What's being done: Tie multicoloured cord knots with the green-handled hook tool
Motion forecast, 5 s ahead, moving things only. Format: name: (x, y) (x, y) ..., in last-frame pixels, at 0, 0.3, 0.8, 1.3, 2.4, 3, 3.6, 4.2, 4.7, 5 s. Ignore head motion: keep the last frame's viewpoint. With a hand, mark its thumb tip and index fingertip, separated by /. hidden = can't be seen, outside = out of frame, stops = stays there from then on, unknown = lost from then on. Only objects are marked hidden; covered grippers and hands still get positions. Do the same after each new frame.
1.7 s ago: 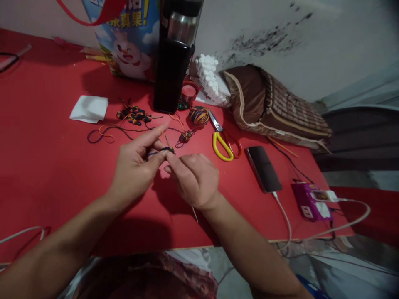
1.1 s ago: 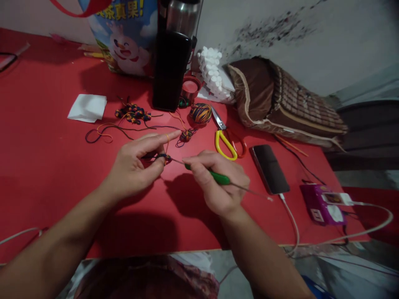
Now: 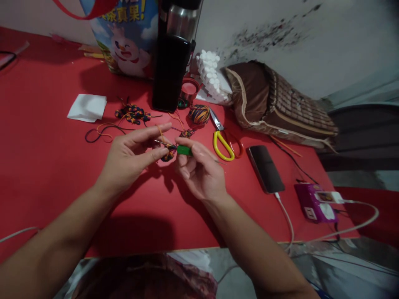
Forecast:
green-handled hook tool: (185, 150) (186, 150) (189, 153) (184, 151) (185, 160) (197, 160) (206, 164) (212, 166) (194, 154) (186, 149)
multicoloured knotted cord piece with trailing cord: (168, 154) (167, 154) (170, 156) (165, 155) (163, 153) (161, 152) (162, 159) (164, 170) (169, 157) (167, 151)
left hand: (174, 151)/(171, 125) (172, 151)/(169, 127) (175, 154)/(174, 130) (174, 153)/(171, 129) (170, 151)/(165, 126) (170, 151)/(166, 125) (171, 159)/(171, 132) (172, 172)/(180, 148) (178, 158)/(174, 129) (176, 152)/(167, 124)
right hand: (191, 145)/(178, 140) (189, 145)/(178, 142) (193, 148)/(179, 146) (189, 145)/(176, 144) (182, 159)/(171, 142) (192, 156)/(178, 145) (200, 160)/(185, 152) (210, 161)/(192, 158) (202, 144)/(184, 145) (196, 141)/(180, 141)

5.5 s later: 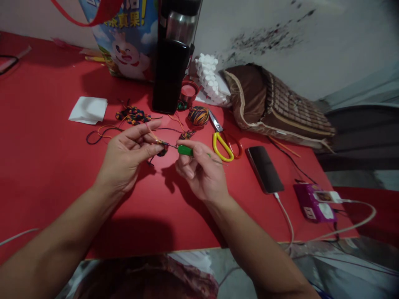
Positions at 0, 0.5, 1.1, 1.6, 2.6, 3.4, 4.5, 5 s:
green-handled hook tool: (186, 150) (184, 151) (181, 150) (181, 148) (203, 141) (190, 148) stops
multicoloured knotted cord piece with trailing cord: (161, 149) (170, 153) (167, 153) (169, 152) (187, 140) (176, 146) (173, 150) (175, 145)
left hand: (170, 147)/(164, 124) (176, 153)/(168, 128) (175, 151)/(169, 130) (175, 153)/(170, 132) (123, 121)/(123, 115) (166, 145)/(169, 142) (152, 125)/(149, 149) (161, 143)/(165, 139)
right hand: (193, 145)/(180, 142) (193, 143)/(178, 142) (187, 143)/(176, 141) (187, 141)/(177, 139) (205, 132)/(198, 131) (192, 141)/(184, 141) stops

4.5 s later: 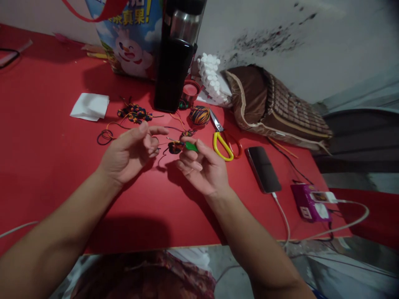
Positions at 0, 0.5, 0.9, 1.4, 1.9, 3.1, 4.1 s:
green-handled hook tool: (191, 147) (192, 146) (187, 147) (186, 147) (184, 144) (184, 148) (181, 150)
multicoloured knotted cord piece with trailing cord: (175, 148) (177, 143) (172, 143) (171, 144) (170, 146) (161, 147) (160, 146)
left hand: (155, 122)/(151, 146) (163, 140)/(167, 137) (174, 146)/(172, 133) (174, 149)/(172, 131) (174, 146)/(168, 129) (170, 139)/(163, 125) (175, 149)/(168, 128)
right hand: (191, 139)/(185, 139) (192, 139)/(186, 137) (188, 141)/(182, 138) (187, 140)/(182, 139) (190, 138)/(182, 133) (186, 143)/(176, 137) (183, 145)/(172, 138)

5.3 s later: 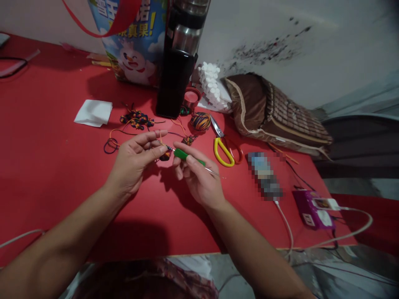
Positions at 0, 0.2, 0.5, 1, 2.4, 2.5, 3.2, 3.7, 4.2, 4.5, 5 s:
green-handled hook tool: (187, 157) (190, 162) (190, 164) (194, 164) (194, 166) (195, 166) (196, 167) (199, 164) (198, 167) (185, 162) (187, 161)
multicoloured knotted cord piece with trailing cord: (165, 154) (167, 158) (168, 159) (169, 160) (171, 160) (171, 161) (173, 164) (176, 161) (175, 162) (166, 156) (168, 158)
left hand: (171, 147)/(167, 132) (172, 148)/(168, 132) (173, 150)/(170, 133) (172, 152)/(170, 132) (175, 153)/(172, 133) (175, 152)/(172, 134) (177, 155)/(175, 136) (170, 150)/(172, 134) (177, 155)/(174, 134) (172, 151)/(168, 130) (171, 153)/(169, 134)
right hand: (185, 155)/(176, 144) (182, 160)/(177, 149) (179, 161)/(176, 151) (183, 158)/(180, 153) (183, 159)/(177, 153) (182, 160)/(177, 154) (181, 159)/(179, 155) (185, 156)/(182, 156) (183, 158)/(182, 157) (183, 162)/(182, 154) (183, 158)/(176, 151)

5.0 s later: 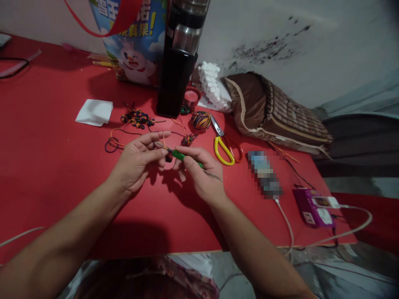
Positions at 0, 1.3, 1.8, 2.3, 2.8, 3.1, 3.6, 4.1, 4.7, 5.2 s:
green-handled hook tool: (187, 159) (191, 166) (182, 162) (189, 159) (190, 158) (190, 158) (190, 159) (191, 160) (192, 162) (194, 165)
multicoloured knotted cord piece with trailing cord: (168, 156) (169, 153) (172, 154) (168, 150) (166, 149) (164, 148) (162, 147) (161, 147) (159, 147) (154, 146)
left hand: (172, 151)/(170, 133) (175, 148)/(169, 127) (175, 148)/(169, 131) (172, 146)/(169, 127) (170, 145)/(167, 126) (168, 144)/(166, 126) (167, 144)/(164, 126) (165, 142)/(163, 125) (162, 142)/(162, 126) (165, 146)/(166, 128)
right hand: (184, 156)/(176, 150) (181, 166)/(173, 154) (175, 167)/(169, 144) (185, 161)/(179, 144) (187, 161)/(178, 143) (187, 161)/(179, 143) (187, 162)/(181, 144) (187, 164)/(181, 146) (187, 165)/(179, 148) (187, 167)/(178, 153)

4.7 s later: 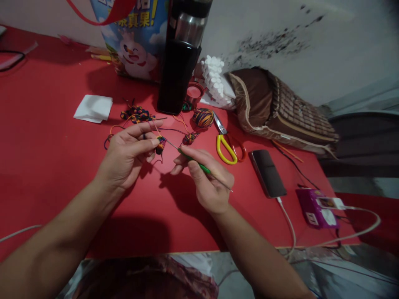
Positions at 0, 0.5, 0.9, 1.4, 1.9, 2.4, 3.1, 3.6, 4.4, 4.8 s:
green-handled hook tool: (195, 161) (197, 164) (200, 170) (203, 168) (196, 152) (195, 155) (194, 158) (199, 160) (199, 155) (193, 150)
multicoloured knotted cord piece with trailing cord: (160, 145) (155, 144) (151, 149) (152, 156) (165, 150) (167, 149) (163, 147) (155, 147) (164, 154) (171, 156)
left hand: (163, 140)/(163, 123) (166, 144)/(167, 125) (157, 152)/(166, 136) (158, 159)/(168, 145) (173, 146)/(171, 128) (173, 144)/(168, 126) (172, 144)/(168, 127) (161, 144)/(167, 128) (176, 153)/(177, 133) (181, 154)/(179, 132)
right hand: (189, 164)/(181, 147) (189, 167)/(180, 152) (189, 172)/(178, 160) (197, 171)/(185, 161) (198, 151)/(187, 142) (195, 155)/(184, 140) (191, 159)/(183, 140) (195, 162)/(185, 144) (204, 154)/(190, 145) (200, 145)/(185, 142)

